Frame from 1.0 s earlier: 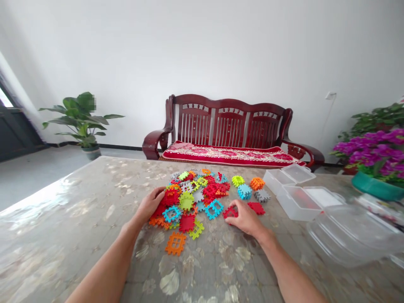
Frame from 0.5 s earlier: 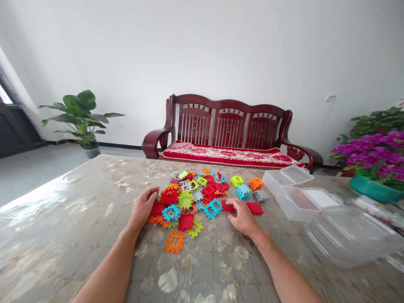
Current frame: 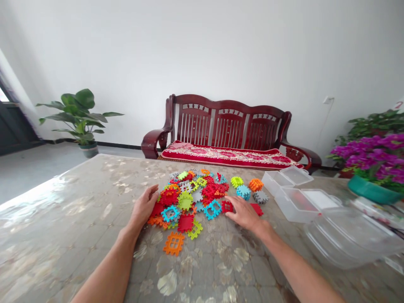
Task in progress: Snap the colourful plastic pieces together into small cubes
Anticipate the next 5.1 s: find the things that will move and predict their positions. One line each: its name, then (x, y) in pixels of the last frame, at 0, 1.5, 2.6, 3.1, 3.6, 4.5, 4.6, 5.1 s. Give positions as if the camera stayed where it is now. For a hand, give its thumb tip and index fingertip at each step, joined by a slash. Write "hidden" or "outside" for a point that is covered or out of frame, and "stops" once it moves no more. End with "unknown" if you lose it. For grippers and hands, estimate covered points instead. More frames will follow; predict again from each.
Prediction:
stack of orange plastic tiles: (255, 185) (255, 185) (254, 183) (251, 180) (249, 175) (252, 179) stops
red plastic tile: (227, 207) (250, 206) hidden hidden hidden hidden hidden hidden
right hand: (229, 212)/(224, 198) (250, 210)/(251, 204) (250, 188)/(260, 179) (250, 185)/(255, 179) (245, 177)/(248, 171) (236, 183)/(236, 175) (237, 182)/(238, 174) (241, 199)/(239, 182)

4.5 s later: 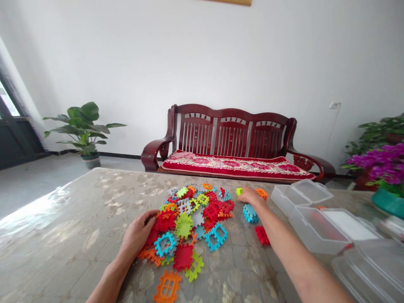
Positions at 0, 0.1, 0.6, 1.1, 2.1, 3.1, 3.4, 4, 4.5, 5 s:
stack of red plastic tiles: (262, 236) (262, 236) (262, 236) (262, 236) (262, 236) (262, 222) (263, 223) stops
stack of blue plastic tiles: (250, 214) (250, 214) (247, 211) (245, 206) (248, 209) stops
red plastic tile: hidden hidden hidden hidden hidden hidden (226, 207) (226, 207) (227, 213) (237, 226)
right hand: (243, 200)/(243, 189) (244, 199)/(244, 188) (249, 220)/(246, 199) (246, 214)/(247, 198) (267, 214)/(269, 205) (259, 224)/(263, 212) (260, 224)/(265, 212) (226, 210)/(227, 200) (227, 218)/(229, 205) (235, 230)/(239, 213)

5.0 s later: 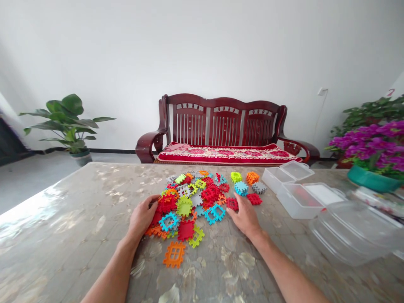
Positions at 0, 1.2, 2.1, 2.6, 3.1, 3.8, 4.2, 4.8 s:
red plastic tile: (232, 204) (252, 195) stops
blue plastic window tile: (216, 213) (216, 213) (216, 213) (215, 210) (229, 201) (233, 206) stops
right hand: (230, 207)/(233, 193) (250, 199)/(256, 187) (238, 200)/(235, 193) (215, 220)/(215, 201) (234, 205)/(226, 199) (233, 210)/(235, 195) stops

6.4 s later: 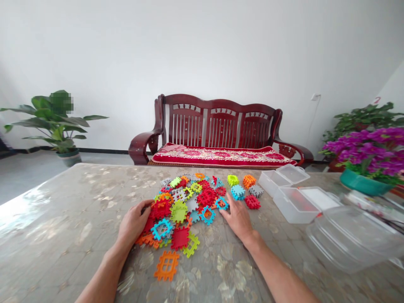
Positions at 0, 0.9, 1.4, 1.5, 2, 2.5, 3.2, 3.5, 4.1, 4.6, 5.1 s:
blue plastic window tile: (221, 204) (238, 187) (238, 188) (238, 188) (238, 188) (238, 188) (238, 188) hidden hidden hidden hidden
blue plastic tile with arched hole: (208, 215) (208, 215) (208, 215) (208, 215) (210, 212) (222, 203) (222, 204) (230, 191) (239, 187) stops
right hand: (223, 210)/(226, 193) (240, 190)/(244, 179) (228, 198)/(227, 189) (217, 206)/(216, 199) (209, 216)/(207, 201) (226, 200)/(222, 195) (224, 210)/(222, 196) (230, 196)/(229, 187) (242, 187)/(245, 179) (239, 189)/(240, 183) (216, 205)/(214, 194)

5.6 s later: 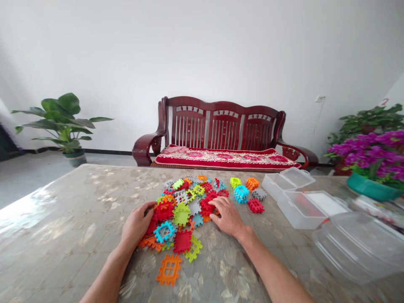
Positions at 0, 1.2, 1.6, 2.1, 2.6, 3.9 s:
small bunch of red plastic tiles: (208, 206) (207, 208) (214, 205) (213, 208) (218, 204) (221, 202)
right hand: (213, 215)/(208, 204) (214, 214)/(208, 206) (223, 211)/(217, 203) (217, 218)/(211, 201) (221, 211)/(218, 196) (222, 209)/(222, 194)

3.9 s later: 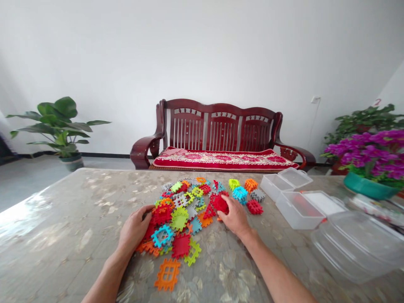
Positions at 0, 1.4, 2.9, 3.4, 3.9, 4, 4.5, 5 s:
small bunch of red plastic tiles: (220, 204) (217, 206) (255, 204) (254, 203) (254, 203) stops
right hand: (221, 211)/(221, 196) (220, 212)/(219, 199) (255, 206)/(259, 196) (252, 207)/(258, 199) (254, 208)/(260, 196) (254, 206)/(261, 195) (231, 208)/(228, 202) (234, 211)/(225, 200)

